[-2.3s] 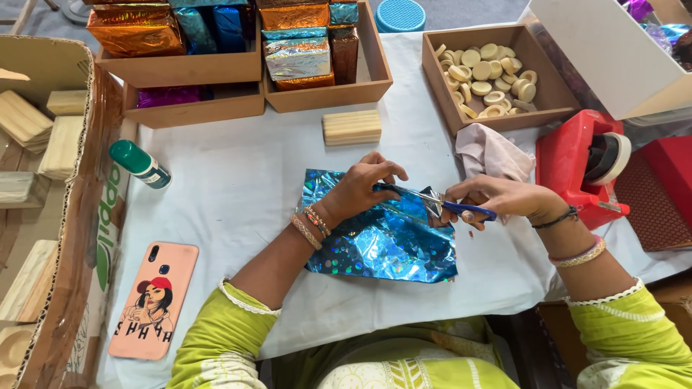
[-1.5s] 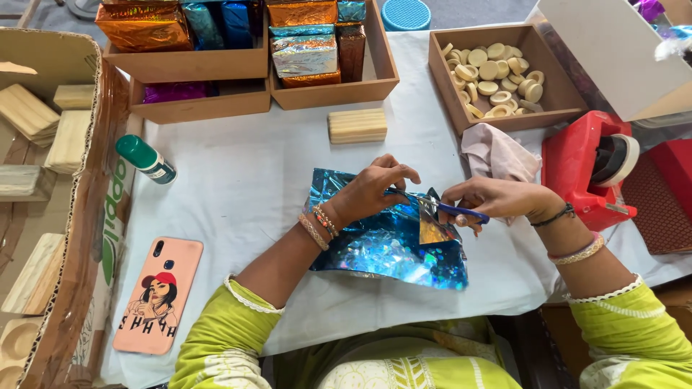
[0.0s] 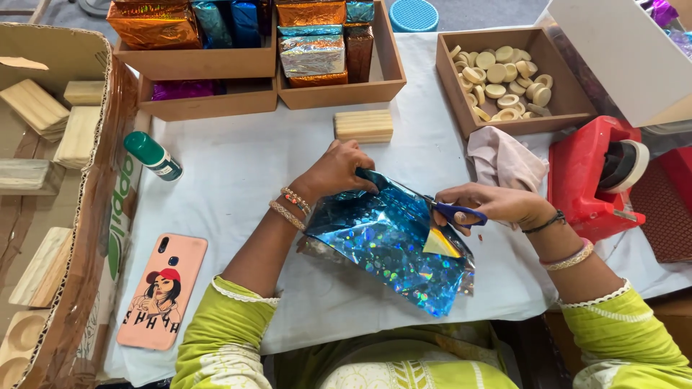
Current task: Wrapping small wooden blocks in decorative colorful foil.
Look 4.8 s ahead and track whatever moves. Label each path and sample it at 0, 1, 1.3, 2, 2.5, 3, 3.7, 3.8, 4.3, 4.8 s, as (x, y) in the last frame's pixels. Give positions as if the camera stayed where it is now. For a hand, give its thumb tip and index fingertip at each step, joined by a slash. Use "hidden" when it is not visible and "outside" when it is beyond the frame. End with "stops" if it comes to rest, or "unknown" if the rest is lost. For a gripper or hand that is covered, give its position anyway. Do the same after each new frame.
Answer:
blue holographic foil sheet: (391, 240) (395, 237) (398, 242) (386, 225) (390, 234) (394, 241) (394, 244) (397, 252) (396, 261) (395, 263)
blue-handled scissors: (441, 207) (449, 202) (447, 203) (449, 203) (440, 198) (435, 196) stops
left hand: (375, 193)/(369, 179) (383, 191)/(378, 173) (385, 193)/(380, 176) (371, 177)/(372, 113) (372, 177)/(378, 112) (378, 182)/(385, 115) (386, 193)/(399, 125) (389, 195)/(402, 127) (391, 199)/(408, 130) (398, 204)/(415, 128)
right hand: (454, 226)/(440, 227) (452, 218)/(431, 208) (454, 218)/(422, 202) (463, 220)/(429, 198) (461, 219)/(441, 215) (452, 217)/(436, 215) (447, 215)/(429, 215) (447, 218)/(420, 211) (445, 221)/(431, 219) (444, 224)/(436, 218)

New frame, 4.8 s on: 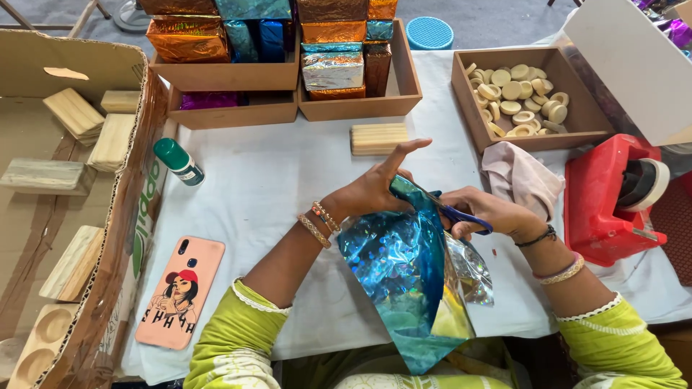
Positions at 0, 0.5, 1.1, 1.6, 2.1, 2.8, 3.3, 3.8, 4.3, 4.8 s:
blue holographic foil sheet: (407, 272) (414, 274) (418, 239) (446, 245) (554, 186) (602, 37) outside outside outside outside
blue-handled scissors: (448, 211) (450, 203) (475, 183) hidden hidden (495, 186) stops
small tan cardboard box: hidden hidden hidden outside outside (683, 6) outside outside outside outside
left hand: (411, 214)/(430, 140) (415, 217)/(429, 137) (394, 190)/(407, 158) (419, 190)/(434, 161) (504, 140)/(512, 121) outside outside outside (658, 12)/outside (665, 10)/outside
right hand: (457, 236)/(449, 230) (454, 237)/(449, 227) (470, 203)/(482, 175) (457, 208)/(461, 157) (651, 126)/(643, 122) (664, 38)/outside (680, 35)/outside outside outside outside

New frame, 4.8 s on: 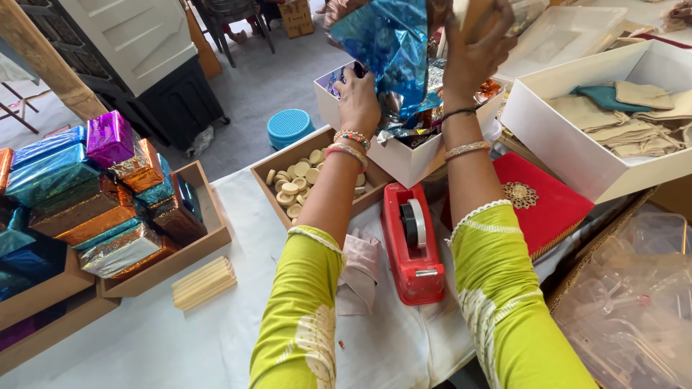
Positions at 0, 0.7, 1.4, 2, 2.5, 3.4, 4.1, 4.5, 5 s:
blue holographic foil sheet: (387, 52) (364, 98) (414, 99) (396, 109) (394, 97) (397, 86) (407, 112) (413, 102) (408, 101)
small tan cardboard box: (476, 16) (444, 55) (439, 53) (422, 30) (434, 62) (470, 29) (446, 90) (445, 79) (441, 79)
left hand: (369, 101)/(375, 86) (305, 59)/(295, 57) (390, 93)/(395, 79) (385, 95)/(382, 87) (371, 86)/(370, 83) (378, 80)/(373, 58) (392, 100)/(385, 93) stops
right hand: (452, 14)/(502, 0) (434, 54)/(448, 33) (443, 59)/(448, 43) (407, 34)/outside (439, 76)/(444, 51) (458, 34)/(453, 26) (462, 45)/(457, 46) (433, 96)/(450, 57) (434, 100)/(452, 53)

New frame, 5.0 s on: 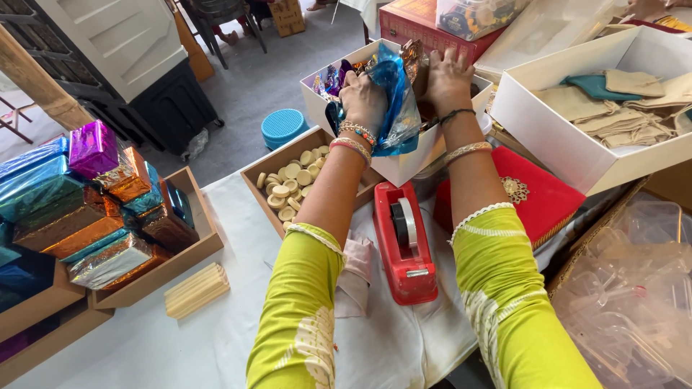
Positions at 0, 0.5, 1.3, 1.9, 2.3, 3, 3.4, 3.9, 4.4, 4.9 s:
blue holographic foil sheet: (394, 103) (396, 114) (394, 117) (394, 117) (386, 123) (342, 31) (400, 88) (374, 82) (361, 86) (361, 75)
small tan cardboard box: (427, 78) (435, 37) (405, 93) (406, 95) (405, 92) (441, 47) (456, 45) (407, 98) (400, 96) (399, 95)
left hand: (378, 95)/(372, 93) (367, 121)/(382, 95) (354, 86)/(353, 77) (384, 109)/(386, 93) (365, 156)/(380, 116) (320, 47)/(319, 18) (377, 122)/(384, 114) (379, 120)/(378, 109) (344, 79)/(340, 67) (337, 84)/(334, 86)
right hand: (422, 100)/(438, 52) (422, 45)/(457, 38) (413, 85)/(426, 80) (411, 99)/(409, 90) (407, 109)/(416, 79) (441, 37)/(472, 22) (468, 27)/(501, 13) (397, 118)/(412, 89) (390, 108)/(402, 91) (392, 111)/(401, 83)

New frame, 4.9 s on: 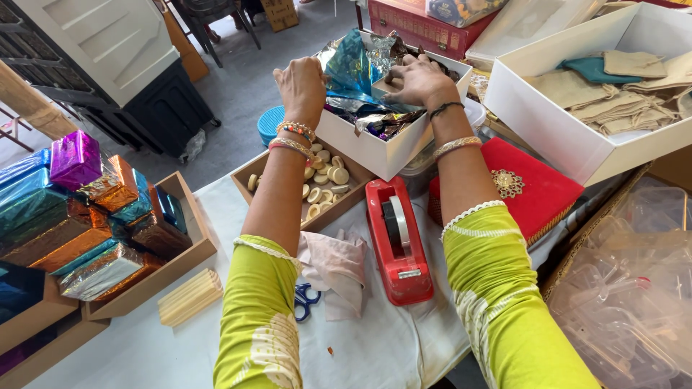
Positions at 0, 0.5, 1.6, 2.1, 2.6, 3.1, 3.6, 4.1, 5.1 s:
blue holographic foil sheet: (348, 67) (348, 73) (357, 68) (370, 73) (361, 78) (347, 67) (285, 49) (226, 260) (216, 334)
second blue foil piece: hidden hidden hidden hidden hidden hidden (334, 69) (312, 127) (312, 127)
left hand: (324, 77)/(321, 80) (327, 66)/(326, 52) (369, 93)/(369, 91) (358, 87)/(361, 31) (353, 61)/(354, 54) (322, 49)/(325, 46) (229, 41)/(234, 31) (196, 277)/(186, 265) (163, 317)/(129, 297)
right hand: (383, 103)/(391, 73) (385, 105)/(389, 76) (376, 52)/(375, 52) (396, 43)/(392, 45) (398, 96)/(394, 66) (383, 96)/(388, 60) (378, 69)/(392, 66) (412, 46)/(412, 49) (231, 333)/(212, 301)

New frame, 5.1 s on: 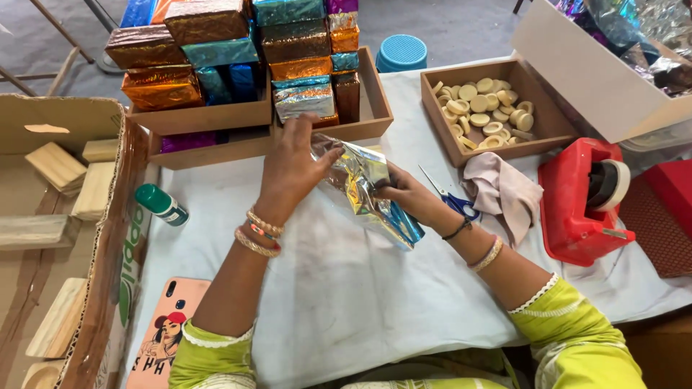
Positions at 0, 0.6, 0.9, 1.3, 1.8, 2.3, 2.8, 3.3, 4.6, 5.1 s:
blue holographic foil sheet: (368, 189) (348, 232) (365, 250) (370, 238) (375, 246) (374, 245) (373, 248) (353, 224) (366, 203) (360, 195)
small wooden block: (355, 152) (355, 152) (355, 152) (355, 152) (355, 152) (355, 158) (362, 158) (368, 143) (352, 189) (352, 189)
left hand: (338, 151)/(319, 121) (340, 180)/(340, 166) (354, 198)/(345, 174) (324, 175)/(325, 167) (327, 183)/(327, 181) (330, 186)/(337, 186) (330, 185)/(338, 185) (322, 168)/(330, 166) (311, 157)/(321, 144) (315, 147)/(322, 134)
right hand: (376, 195)/(363, 163) (377, 170)/(373, 192) (369, 188)/(364, 163) (377, 181)/(376, 158) (385, 145)/(385, 139) (360, 162)/(365, 144) (366, 178)/(362, 146) (376, 163)/(376, 133) (372, 202)/(357, 167) (371, 206)/(353, 166)

